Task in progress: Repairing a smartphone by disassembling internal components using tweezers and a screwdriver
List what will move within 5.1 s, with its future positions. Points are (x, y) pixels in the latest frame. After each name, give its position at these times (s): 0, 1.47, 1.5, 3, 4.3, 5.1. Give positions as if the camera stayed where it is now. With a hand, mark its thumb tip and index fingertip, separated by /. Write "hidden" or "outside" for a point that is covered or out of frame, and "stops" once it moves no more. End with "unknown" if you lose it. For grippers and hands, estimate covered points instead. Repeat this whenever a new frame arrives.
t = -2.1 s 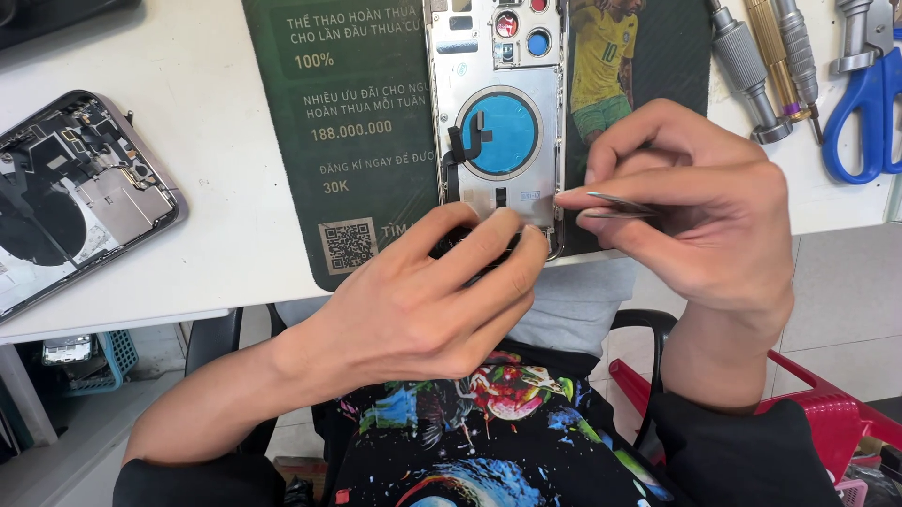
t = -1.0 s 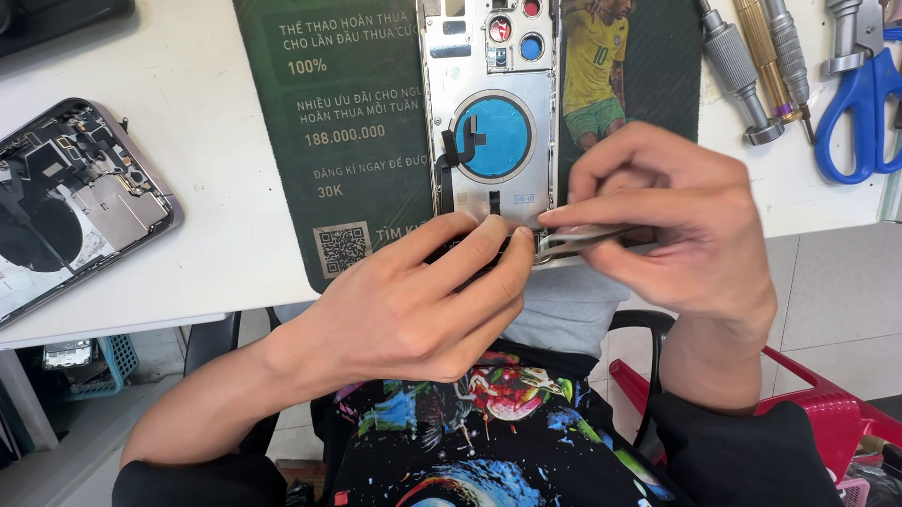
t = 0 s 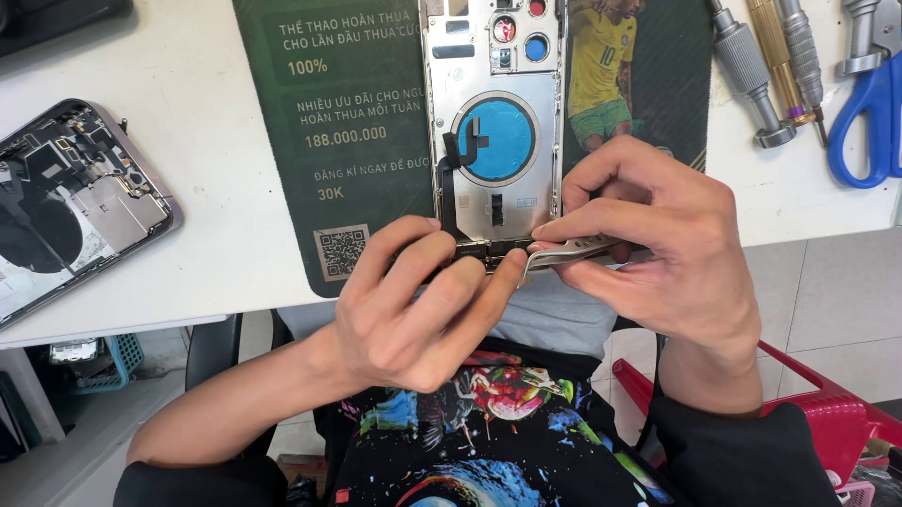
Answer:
silver phone housing with blue circle: (495, 128) (500, 129) (501, 129) (502, 127) (499, 119) (497, 103)
curved metal tweezers: (592, 246) (600, 251) (601, 251) (597, 276) (708, 109) (740, 99)
left hand: (506, 263)/(514, 258) (514, 287)/(504, 270) (520, 291)/(508, 266) (528, 252)/(522, 250) (522, 254)/(526, 238) (525, 246)/(527, 225)
right hand: (560, 224)/(540, 229) (589, 238)/(537, 233) (588, 237)/(537, 233) (549, 251)/(542, 244) (689, 76)/(703, 55) (642, 121)/(633, 111)

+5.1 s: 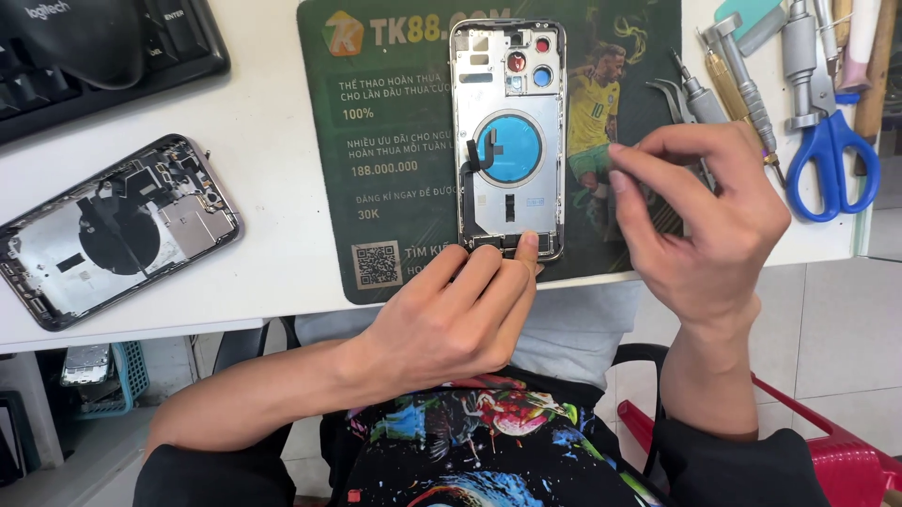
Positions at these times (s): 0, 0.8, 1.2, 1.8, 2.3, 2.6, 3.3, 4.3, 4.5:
silver phone housing with blue circle: (509, 142) (507, 144) (507, 143) (506, 143) (508, 143) (509, 143) (510, 141) (509, 192) (509, 207)
left hand: (531, 256)/(533, 240) (525, 275)/(525, 250) (544, 277)/(530, 244) (544, 275)/(528, 246) (543, 272)/(535, 239) (543, 266)/(538, 237) (548, 268)/(536, 238) (538, 307)/(535, 285) (542, 316)/(531, 299)
right hand: (625, 159)/(617, 151) (702, 115)/(690, 108) (719, 118)/(705, 111) (771, 110)/(764, 92) (807, 105)/(798, 85) (792, 107)/(786, 90) (785, 111)/(775, 94) (777, 112)/(770, 98) (777, 112)/(767, 99)

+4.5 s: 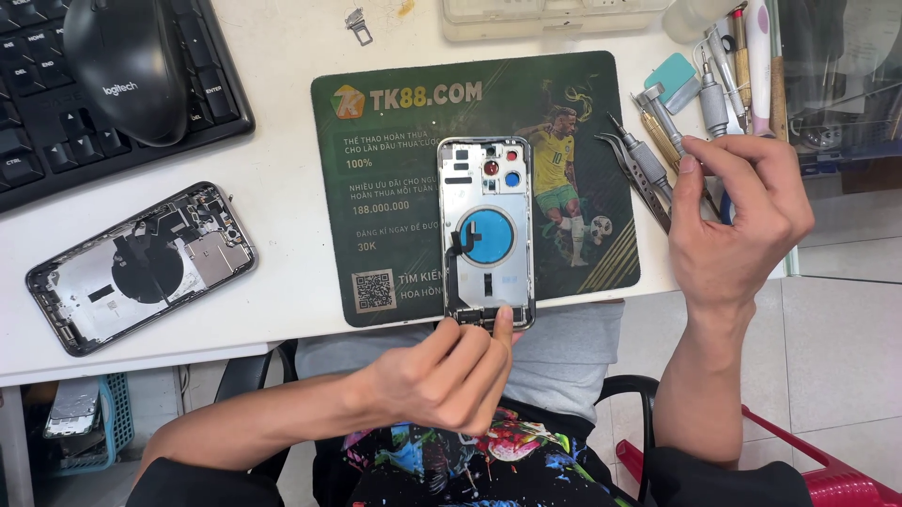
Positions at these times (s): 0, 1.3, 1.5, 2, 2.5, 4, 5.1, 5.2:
silver phone housing with blue circle: (486, 232) (501, 203) (502, 192) stops
gold precision screwdriver: (661, 145) (661, 145) (661, 145) (651, 147) (625, 121) (525, 151) (561, 230) (563, 230)
left hand: (518, 325)/(509, 310) (534, 301)/(515, 285) (536, 286)/(509, 279) (536, 287)/(513, 276) (535, 289)/(516, 271) (537, 293)/(510, 273) (530, 281)/(506, 277) (529, 280)/(505, 277)
right hand: (696, 153)/(687, 143) (708, 148)/(700, 135) (728, 148)/(720, 134) (669, 165)/(681, 158) (658, 107)/(705, 93) (544, 147)/(598, 74) (564, 241)/(616, 174) (566, 240)/(618, 173)

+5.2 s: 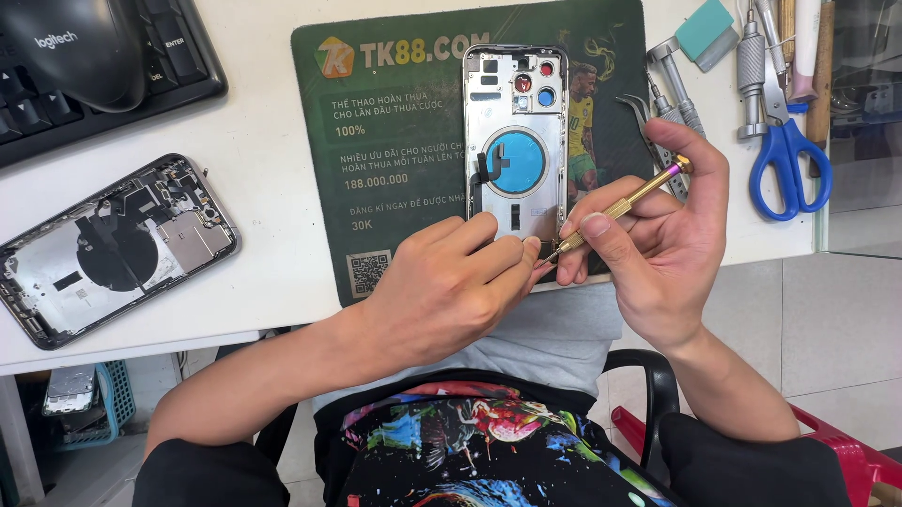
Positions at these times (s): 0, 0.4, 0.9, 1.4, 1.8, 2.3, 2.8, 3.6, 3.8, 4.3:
gold precision screwdriver: (616, 210) (610, 212) (614, 210) (613, 211) (615, 211) (646, 237) (632, 233) (613, 250) stops
right hand: (589, 216)/(652, 138) (583, 218)/(642, 140) (585, 216)/(648, 138) (585, 217)/(647, 139) (587, 218)/(650, 139) (619, 232)/(702, 211) (607, 230)/(677, 199) (594, 252)/(633, 236) (600, 252)/(620, 230) (600, 246)/(626, 220)

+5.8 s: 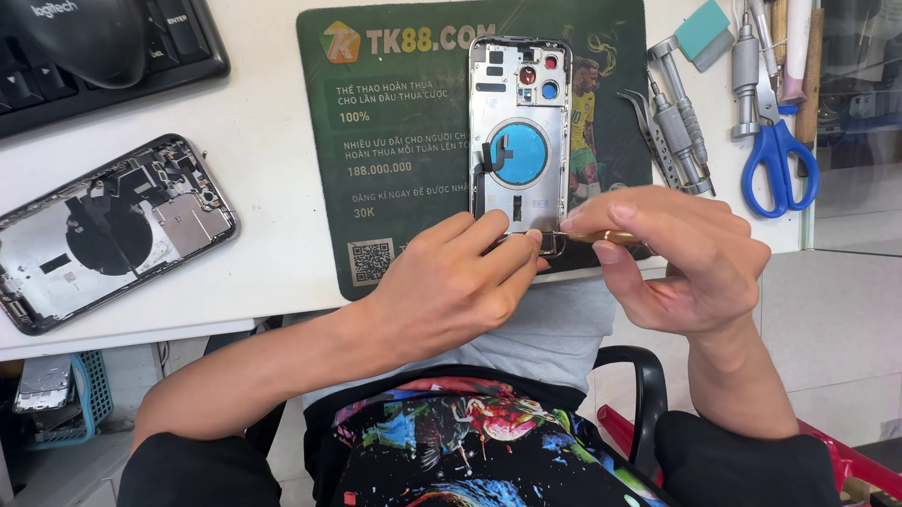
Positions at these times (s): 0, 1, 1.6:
gold precision screwdriver: (617, 237) (794, 179) (713, 118)
left hand: (549, 255)/(521, 247) (533, 269)/(534, 239) (532, 270)/(519, 251)
right hand: (601, 239)/(615, 212) (766, 167)/outside (715, 123)/(712, 101)

